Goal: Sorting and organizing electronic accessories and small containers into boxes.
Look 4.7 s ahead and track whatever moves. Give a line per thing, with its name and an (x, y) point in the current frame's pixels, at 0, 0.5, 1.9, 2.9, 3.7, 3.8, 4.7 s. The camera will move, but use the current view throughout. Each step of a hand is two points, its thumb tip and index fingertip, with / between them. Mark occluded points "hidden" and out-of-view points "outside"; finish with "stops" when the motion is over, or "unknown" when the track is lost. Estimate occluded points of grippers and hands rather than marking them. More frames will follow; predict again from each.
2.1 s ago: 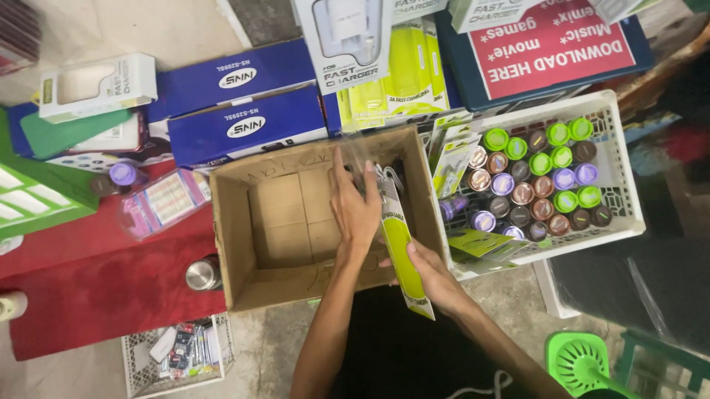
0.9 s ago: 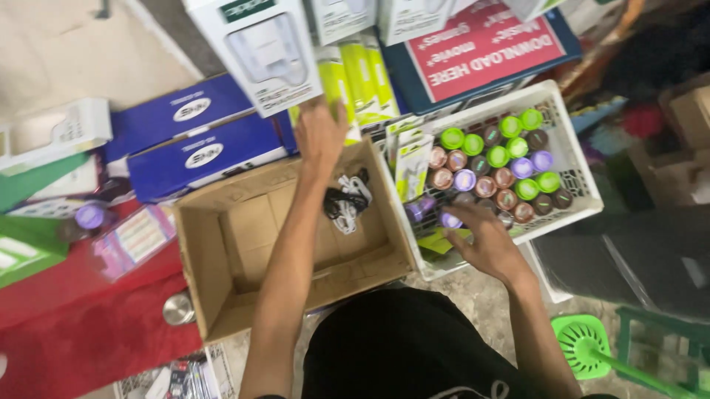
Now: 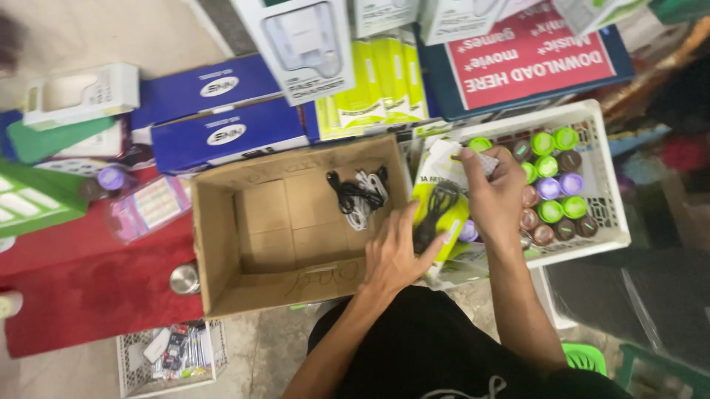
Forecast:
yellow-green cable package: (442, 205) (347, 246) (391, 220) (394, 51) (414, 68) stops
yellow-green cable package: hidden (467, 249) (467, 249) (467, 249) (454, 206) (440, 212) (357, 265)
coiled black cable: (436, 213) (313, 186) (333, 191) hidden hidden hidden hidden
coiled white cable: hidden hidden hidden hidden (453, 215) (436, 220) (352, 208)
left hand: (444, 237)/(419, 201) (317, 195)/(302, 177) (391, 238)/(373, 208) (415, 42)/(397, 15) (449, 235)/(425, 197) (445, 239)/(414, 195) (310, 194)/(302, 184)
right hand: (468, 154)/(471, 164) (343, 260)/(344, 229) (408, 202)/(391, 200) (480, 260)/(484, 240) (466, 170)/(471, 161) (440, 166)/(448, 159) (348, 259)/(341, 252)

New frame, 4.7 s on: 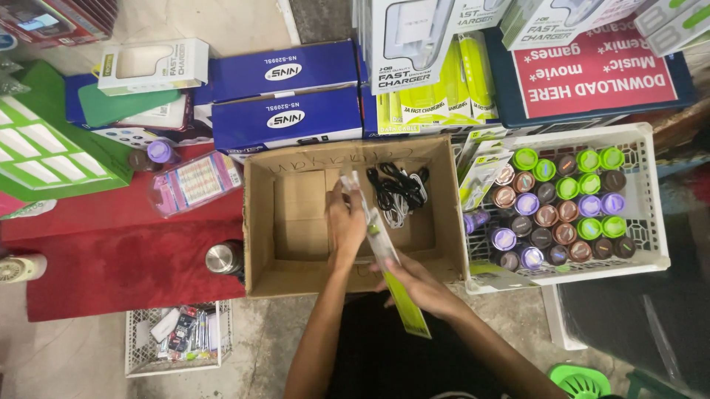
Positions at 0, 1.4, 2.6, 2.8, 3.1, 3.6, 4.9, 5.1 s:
yellow-green cable package: (390, 266) (446, 183) (460, 73) stops
yellow-green cable package: hidden hidden (554, 229) (521, 214) (430, 220) (406, 210) (443, 207) (457, 206)
coiled white cable: hidden hidden (538, 239) (504, 224) (422, 222) (398, 202) (409, 206) (409, 206)
left hand: (353, 191)/(344, 180) (447, 217)/(434, 180) (494, 225)/(489, 212) (503, 247)/(480, 209) (438, 238)/(409, 217) (392, 202)/(391, 205) (441, 225)/(424, 213) (453, 239)/(433, 213)
right hand: (390, 258)/(377, 251) (496, 198)/(467, 188) (552, 210)/(550, 206) (520, 163)/(514, 169) (432, 171)/(421, 178) (407, 231)/(406, 205) (456, 220)/(433, 213) (474, 212)/(448, 202)

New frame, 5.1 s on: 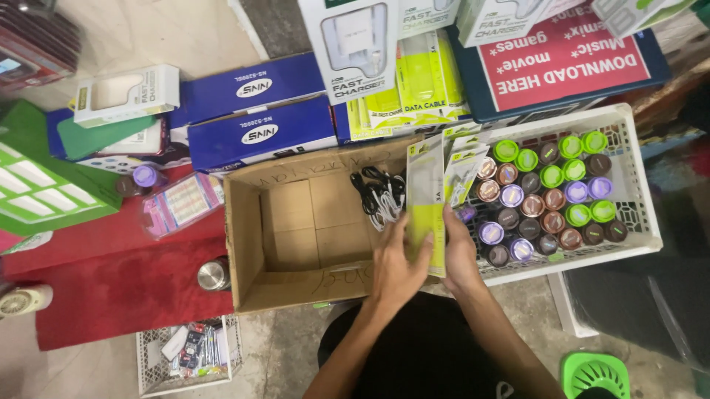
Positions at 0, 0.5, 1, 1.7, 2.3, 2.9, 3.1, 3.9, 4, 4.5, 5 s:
yellow-green cable package: (426, 205) (367, 83) (368, 78) (382, 94) stops
yellow-green cable package: (464, 173) (464, 173) (464, 173) (509, 182) (390, 218) (423, 237) (420, 254) (415, 230) (416, 218) (379, 183) (375, 183)
coiled white cable: hidden (461, 176) (461, 176) (502, 188) (385, 220) (410, 212) (398, 189) hidden hidden hidden hidden
left hand: (429, 237)/(408, 213) (379, 86)/(354, 80) (393, 72)/(337, 47) (453, 231)/(447, 213) (391, 234)/(382, 220) (414, 213)/(406, 209) (396, 187)/(390, 189) (407, 199)/(387, 183) (414, 216)/(393, 187) (388, 203)/(362, 181) (344, 184)/(331, 164)
right hand: (450, 207)/(425, 199) (501, 225)/(481, 219) (466, 196)/(481, 178) (488, 185)/(530, 163) (401, 218)/(387, 218) (430, 230)/(416, 227) (427, 251)/(405, 257) (433, 228)/(403, 231) (436, 219)/(408, 220) (455, 187)/(450, 178) (464, 175)/(481, 163)

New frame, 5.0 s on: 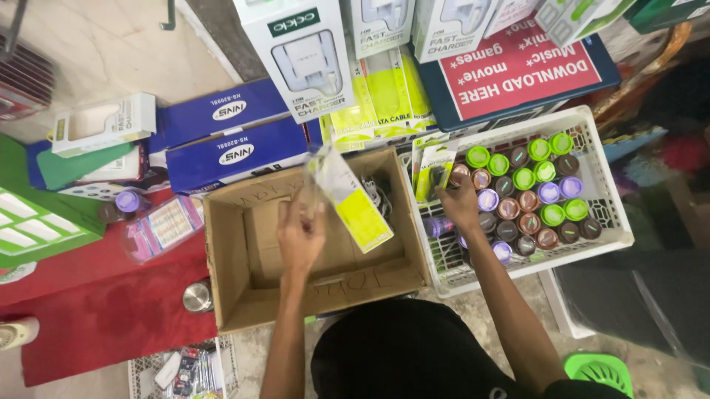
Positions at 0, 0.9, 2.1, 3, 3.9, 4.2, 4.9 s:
yellow-green cable package: (351, 202) (321, 237) (303, 250) (317, 260) (348, 239) (286, 176) (294, 132)
coiled black cable: hidden (331, 210) (331, 210) (331, 210) (331, 210) (316, 212) (279, 218)
left hand: (320, 206)/(306, 187) (296, 246)/(279, 243) (280, 250)/(266, 249) (290, 215)/(274, 208) (363, 273)/(348, 267) (303, 206)/(296, 204) (290, 221)/(277, 225)
right hand: (438, 187)/(454, 174) (330, 251)/(339, 237) (320, 251)/(329, 244) (330, 263)/(310, 220) (373, 210)/(339, 208) (410, 198)/(390, 182) (489, 205)/(480, 200)

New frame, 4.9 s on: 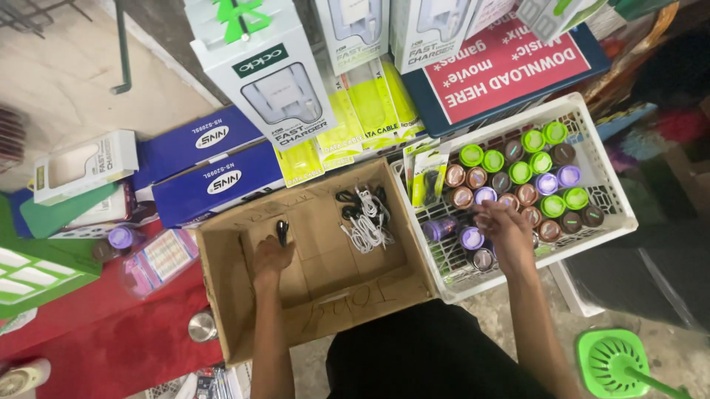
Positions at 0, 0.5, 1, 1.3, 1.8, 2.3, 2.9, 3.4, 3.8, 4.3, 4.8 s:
yellow-green cable package: (428, 177) (423, 178) (450, 166) (484, 173) (348, 249) (350, 302) (397, 276) (380, 256) (306, 207) (293, 148) (288, 148)
yellow-green cable package: hidden hidden (417, 172) (417, 172) (417, 172) (417, 172) (417, 172) (417, 172) (417, 172) (415, 171) (459, 160)
coiled black cable: (282, 233) (346, 222) (353, 218) (353, 218) hidden hidden hidden hidden hidden hidden hidden
coiled black cable: (429, 183) (426, 183) (450, 172) (480, 189) (341, 254) (285, 224) (365, 247) stops
coiled white cable: hidden hidden hidden (420, 179) (420, 179) (420, 179) (420, 179) (420, 179) (420, 179) (417, 181) (456, 165)
left hand: (293, 235)/(280, 240) (360, 233)/(346, 219) (391, 263)/(387, 223) (386, 252)/(383, 221) (365, 263)/(331, 245) (293, 227)/(287, 223) (354, 221)/(342, 216) (384, 268)/(370, 259) (309, 216)/(300, 215) (290, 129)/(276, 127) (299, 250)/(296, 239)
right hand: (495, 207)/(485, 202) (418, 191)/(439, 169) (433, 173)/(463, 161) (497, 164)/(500, 157) (374, 215)/(335, 222) (355, 275)/(333, 283) (408, 253)/(384, 262) (396, 228)/(365, 238) (431, 225)/(408, 216) (426, 201)/(432, 189) (446, 166)/(464, 156)

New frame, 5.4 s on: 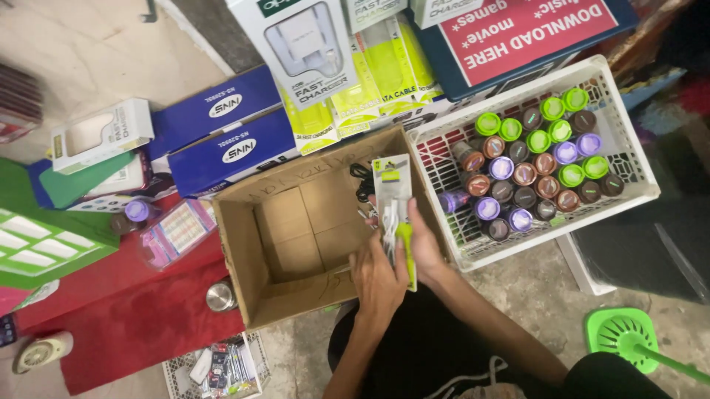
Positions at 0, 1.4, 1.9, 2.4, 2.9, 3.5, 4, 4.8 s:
yellow-green cable package: (395, 219) (398, 214) (383, 244) (402, 223) (309, 155) (296, 111) stops
coiled white cable: (390, 226) (389, 196) (379, 207) hidden hidden hidden hidden hidden
small purple-lidded container: (454, 201) (454, 201) (454, 201) (454, 201) (454, 201) (454, 201) (449, 197) (371, 243)
left hand: (404, 244)/(381, 224) (400, 223)/(384, 216) (340, 192)/(326, 193) (403, 228)/(382, 223) (318, 170)/(302, 170) (289, 98)/(267, 82) (326, 184)/(323, 181) (391, 244)/(383, 241)
right hand: (415, 198)/(378, 195) (416, 198)/(387, 205) (397, 233)/(369, 233) (423, 202)/(389, 204) (468, 188)/(438, 184) (485, 197)/(492, 185) (448, 206)/(438, 191) (363, 239)/(369, 227)

